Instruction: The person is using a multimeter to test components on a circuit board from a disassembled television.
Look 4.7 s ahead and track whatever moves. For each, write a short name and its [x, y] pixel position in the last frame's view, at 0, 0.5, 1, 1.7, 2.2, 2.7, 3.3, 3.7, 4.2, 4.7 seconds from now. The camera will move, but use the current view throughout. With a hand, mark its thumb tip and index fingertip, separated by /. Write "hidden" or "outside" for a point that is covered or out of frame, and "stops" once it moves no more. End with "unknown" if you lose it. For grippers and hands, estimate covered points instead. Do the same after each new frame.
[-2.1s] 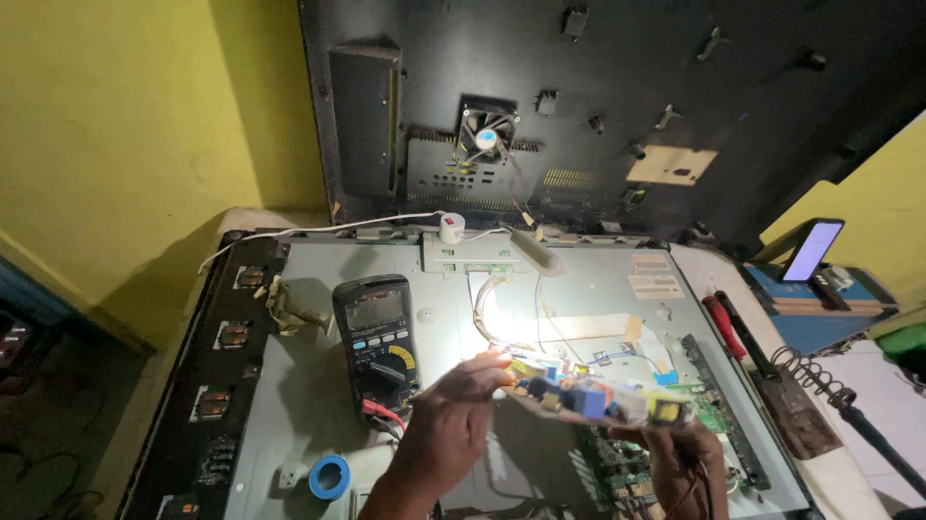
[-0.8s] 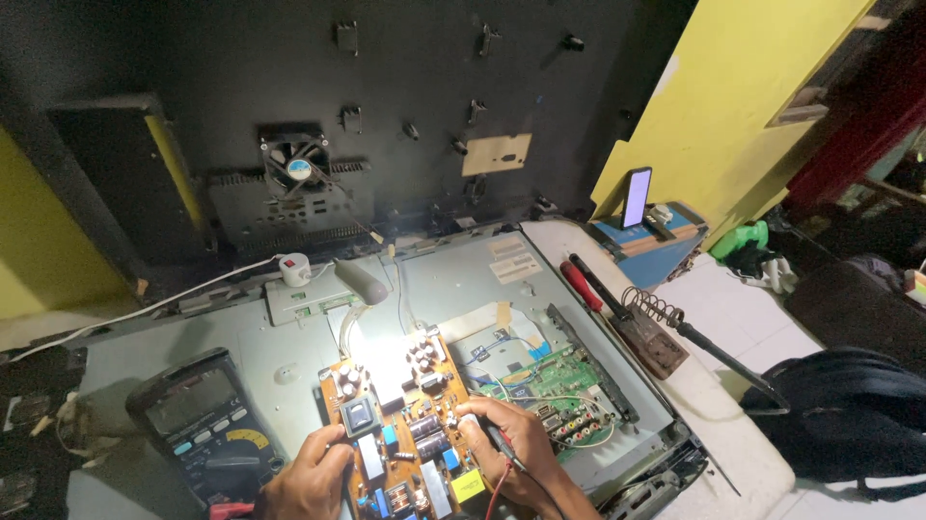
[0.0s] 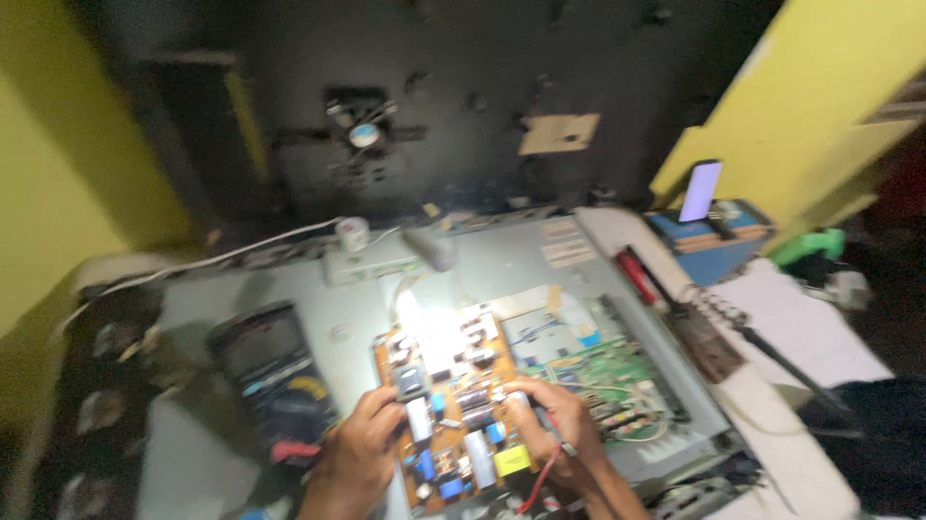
red multimeter probe: [544, 419] [538, 420] [554, 420] [560, 401] stops
black multimeter probe: [540, 413] [539, 418] [551, 410] [560, 392] stops
left hand: [392, 435]/[403, 425] [385, 432]/[397, 430] [384, 432]/[397, 433] [458, 461]/[446, 415] [458, 462]/[446, 432] [459, 462]/[446, 417] [459, 460]/[445, 413] [458, 461]/[451, 422] [456, 462]/[452, 429] [457, 461]/[450, 431]
right hand: [515, 403]/[505, 391] [508, 404]/[501, 384] [567, 388]/[533, 387] [596, 381]/[546, 375] stops

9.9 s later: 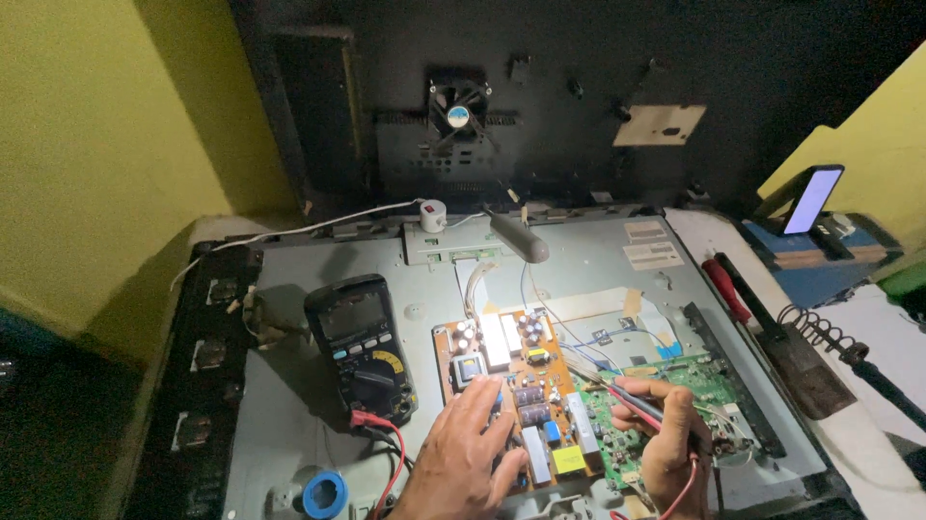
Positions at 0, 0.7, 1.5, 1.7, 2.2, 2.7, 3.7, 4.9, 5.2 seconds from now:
red multimeter probe: [637, 410] [639, 409] [639, 409] [638, 409] [639, 411] [642, 411] [587, 465] [583, 385] [579, 385]
black multimeter probe: [639, 403] [642, 402] [642, 402] [641, 402] [641, 404] [645, 403] [596, 463] [468, 417] [480, 414]
left hand: [524, 453]/[516, 411] [524, 452]/[518, 413] [525, 452]/[523, 408] [523, 452]/[520, 410] [524, 452]/[518, 417] [525, 452]/[519, 415] [549, 462]/[553, 432] [481, 405]/[485, 395] [486, 408]/[495, 393]
right hand: [686, 389]/[626, 391] [688, 390]/[625, 391] [689, 389]/[626, 389] [687, 389]/[627, 390] [686, 387]/[625, 390] [689, 389]/[629, 390] [546, 471]/[559, 453] [572, 384]/[570, 378] [567, 384]/[567, 379]

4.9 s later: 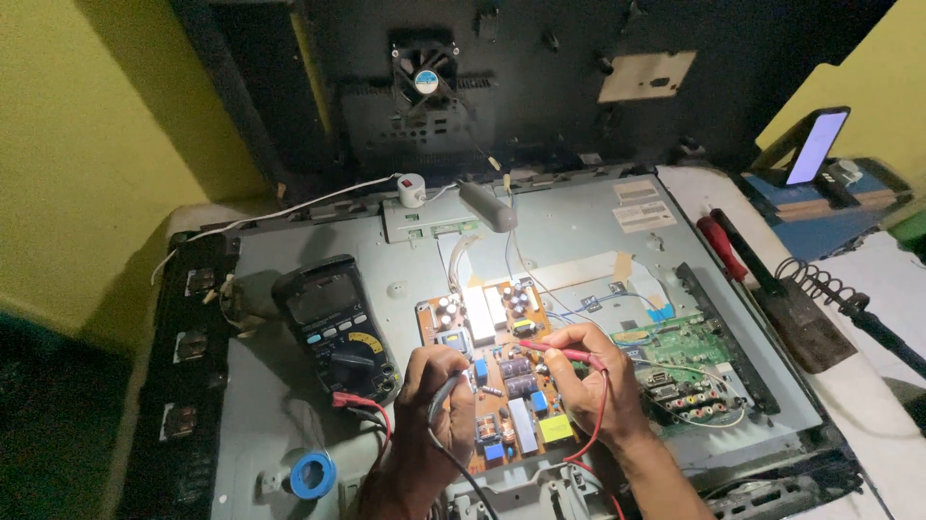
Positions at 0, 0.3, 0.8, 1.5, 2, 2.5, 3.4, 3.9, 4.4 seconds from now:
black multimeter probe: [444, 391] [457, 388] [474, 373] [476, 375] [474, 372] stops
left hand: [457, 379]/[461, 369] [463, 382]/[471, 366] [482, 373]/[480, 357] [491, 371]/[491, 353] [491, 370]/[488, 348] [489, 368]/[490, 354] [488, 367]/[491, 353] [487, 368]/[487, 350] [489, 365]/[489, 346]

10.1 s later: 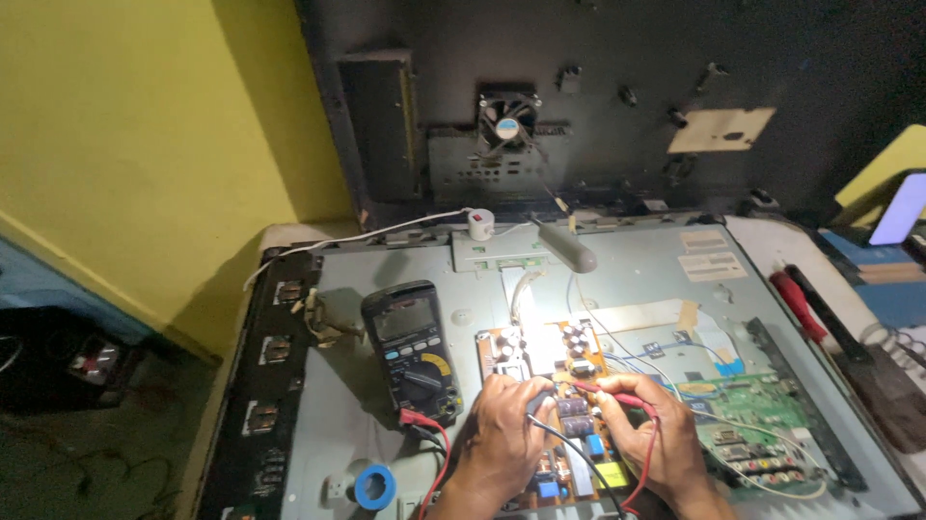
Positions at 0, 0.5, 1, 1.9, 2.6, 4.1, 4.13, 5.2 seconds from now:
red multimeter probe: [616, 396] [618, 397] [601, 417] [596, 413] [576, 394] stops
right hand: [601, 399]/[604, 389] [599, 399]/[602, 390] [612, 420]/[581, 386] [609, 411]/[583, 384] [596, 409]/[580, 394] stops

